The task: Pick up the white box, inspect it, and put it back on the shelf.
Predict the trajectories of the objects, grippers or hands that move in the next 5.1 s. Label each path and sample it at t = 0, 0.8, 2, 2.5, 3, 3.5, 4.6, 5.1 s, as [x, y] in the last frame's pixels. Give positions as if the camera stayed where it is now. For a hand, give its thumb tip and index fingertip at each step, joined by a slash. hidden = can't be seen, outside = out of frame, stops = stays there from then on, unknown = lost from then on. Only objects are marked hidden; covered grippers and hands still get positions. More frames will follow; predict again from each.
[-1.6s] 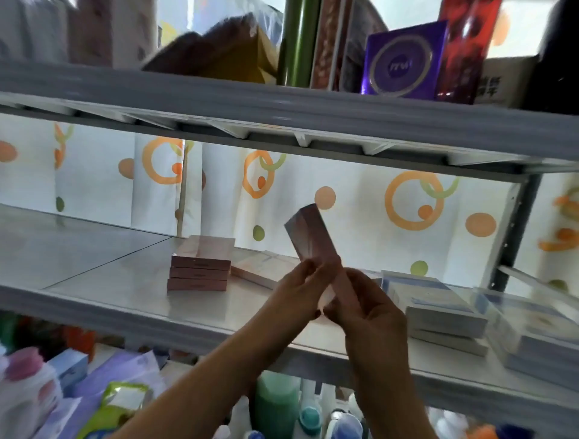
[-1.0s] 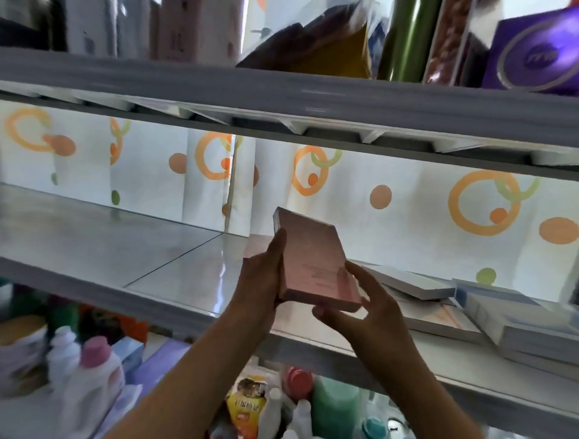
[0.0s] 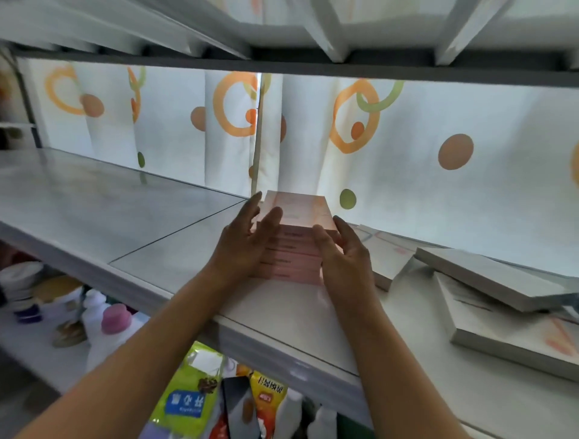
pink box: [295, 214] [306, 207] stops
white box with red and blue lines: [385, 254] [385, 254] [412, 272] [411, 257] [449, 221] [470, 218] [460, 223] [471, 220]
left hand: [279, 209]/[269, 195] [317, 229]/[316, 191] [395, 262]/[378, 246] [411, 266]/[371, 234] [391, 214]/[388, 185] [441, 242]/[404, 194] [404, 218]/[415, 229] [411, 227]/[418, 235]
right hand: [315, 227]/[320, 214] [368, 269]/[368, 230] [472, 272]/[464, 254] [433, 284]/[439, 258] [437, 281]/[469, 245] [459, 274]/[506, 232] [473, 271]/[494, 249] [484, 270]/[504, 240]

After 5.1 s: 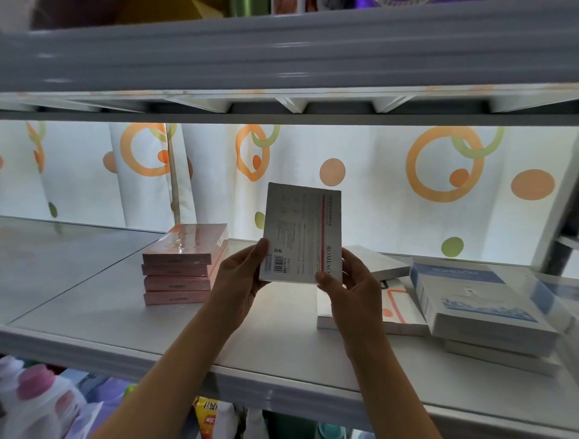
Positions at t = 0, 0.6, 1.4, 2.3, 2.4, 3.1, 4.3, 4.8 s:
white box with red and blue lines: [302, 234] [305, 248] [278, 235] [266, 273] [269, 274] [279, 290] [280, 313] [280, 313]
white box with red and blue lines: [392, 307] [392, 307] [392, 307] [392, 307] [392, 307] [373, 307] [351, 383] [301, 290]
left hand: [265, 245]/[278, 249] [310, 303]/[302, 270] [277, 261]/[281, 247] [245, 263]/[241, 264] [250, 271]/[249, 277] [273, 299]/[279, 281] [329, 370]/[325, 350] [272, 293]/[275, 302]
right hand: [319, 267]/[330, 243] [356, 251]/[371, 235] [298, 274]/[311, 256] [293, 304]/[288, 288] [293, 304]/[289, 290] [329, 300]/[331, 301] [397, 351]/[389, 331] [329, 307]/[339, 279]

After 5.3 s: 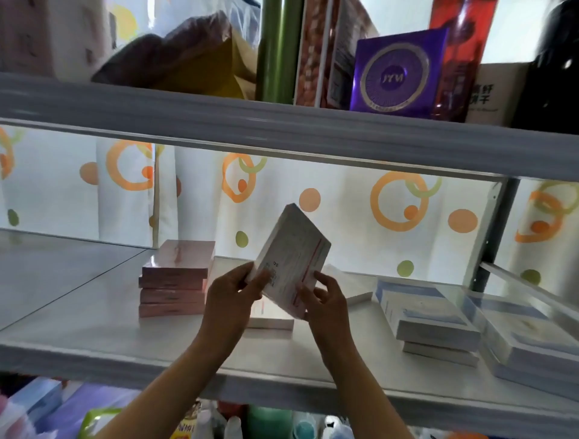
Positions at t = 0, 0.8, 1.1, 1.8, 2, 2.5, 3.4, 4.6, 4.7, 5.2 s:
white box with red and blue lines: [291, 261] [339, 262] [332, 270] [307, 269] [306, 268] [279, 300] [280, 307] [266, 305] stops
white box with red and blue lines: [348, 286] [348, 286] [348, 286] [348, 286] [348, 286] [348, 286] [348, 286] [341, 258] [338, 258] [323, 247]
left hand: [267, 267]/[270, 266] [305, 293]/[308, 267] [295, 281]/[286, 265] [263, 271]/[254, 251] [259, 271]/[250, 252] [253, 287]/[245, 294] [270, 290]/[265, 275] [293, 295]/[298, 287] [296, 294]/[301, 280] [296, 283]/[290, 263]
right hand: [296, 280]/[306, 270] [321, 261]/[299, 263] [331, 261]/[308, 253] [316, 276]/[306, 273] [313, 275]/[312, 270] [296, 298]/[294, 302] [317, 296]/[314, 286] [363, 268]/[349, 271] [367, 267]/[353, 264] [353, 263]/[336, 263]

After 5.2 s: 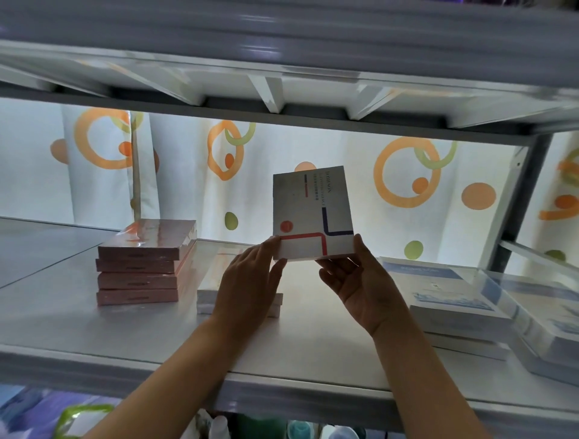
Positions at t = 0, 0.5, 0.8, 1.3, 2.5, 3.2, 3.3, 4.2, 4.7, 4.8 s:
white box with red and blue lines: [313, 214] [316, 207] [314, 207] [312, 205] [248, 255] [294, 229] [296, 247] [245, 256] [260, 265] [260, 267]
left hand: [284, 264]/[278, 240] [279, 264]/[276, 260] [281, 265]/[276, 259] [285, 266]/[275, 239] [220, 262]/[218, 248] [190, 209]/[196, 205] [203, 191]/[205, 198] [212, 250]/[205, 257] [226, 256]/[216, 264] [233, 259]/[217, 260]
right hand: [353, 238]/[333, 239] [346, 245]/[339, 233] [346, 243]/[340, 233] [339, 242]/[336, 229] [283, 266]/[295, 293] [346, 239]/[338, 238] [342, 242]/[329, 243] [274, 284]/[285, 265] [270, 283]/[275, 288] [267, 291]/[272, 279]

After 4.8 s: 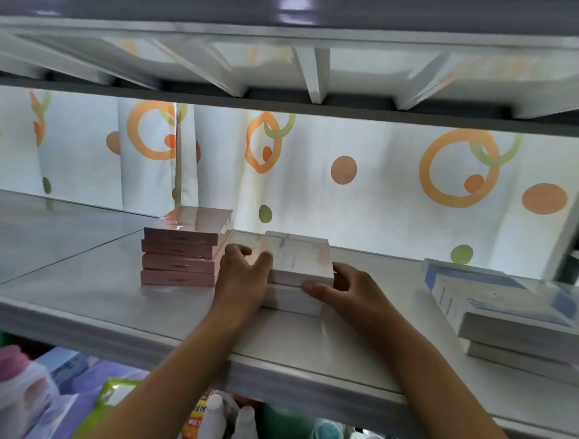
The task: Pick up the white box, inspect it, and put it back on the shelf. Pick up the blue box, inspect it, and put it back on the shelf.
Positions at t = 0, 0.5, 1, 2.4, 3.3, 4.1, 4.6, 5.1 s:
white box with red and blue lines: [298, 258] [294, 258] [292, 253] [284, 253] stops
blue and white box: [500, 306] [500, 306] [500, 306] [509, 280] [522, 282] [509, 237] [496, 242] [479, 242]
left hand: [270, 248]/[253, 249] [305, 280]/[269, 246] [300, 279]/[285, 250] [494, 302]/[459, 268] [461, 276]/[471, 259] [506, 270]/[476, 231] [482, 264]/[473, 224] [521, 283]/[453, 250]
right hand: [304, 283]/[308, 272] [314, 291]/[321, 267] [309, 301]/[311, 267] [556, 324]/[563, 314] [570, 329]/outside [551, 304]/[530, 263] [555, 297]/[515, 268] outside/[513, 270]

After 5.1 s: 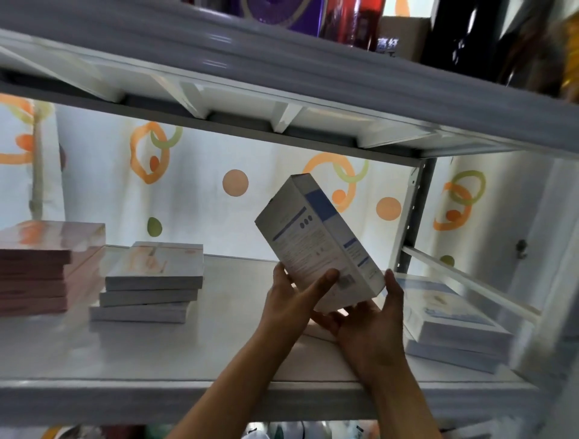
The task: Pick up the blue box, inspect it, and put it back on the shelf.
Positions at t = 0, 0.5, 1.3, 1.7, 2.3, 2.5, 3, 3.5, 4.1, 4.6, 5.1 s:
blue and white box: [318, 243] [330, 249] [327, 249] [325, 254] [316, 261] [304, 261] [256, 252] [281, 301] [257, 295] [250, 297] [250, 297]
left hand: [335, 272]/[302, 251] [314, 272]/[301, 252] [315, 274]/[290, 250] [309, 278]/[301, 250] [322, 260]/[333, 257] [321, 275]/[319, 267] [247, 236]/[244, 245] [245, 294]/[245, 297] [228, 312]/[242, 303] [336, 305]/[344, 298] [418, 296]/[412, 329]
right hand: [383, 271]/[341, 263] [372, 301]/[352, 294] [369, 307]/[350, 296] [371, 290]/[350, 283] [341, 285]/[343, 277] [331, 297]/[342, 275] [269, 311]/[291, 285] [294, 327]/[316, 308] [289, 313]/[289, 294] [396, 311]/[389, 290] [482, 320]/[496, 318]

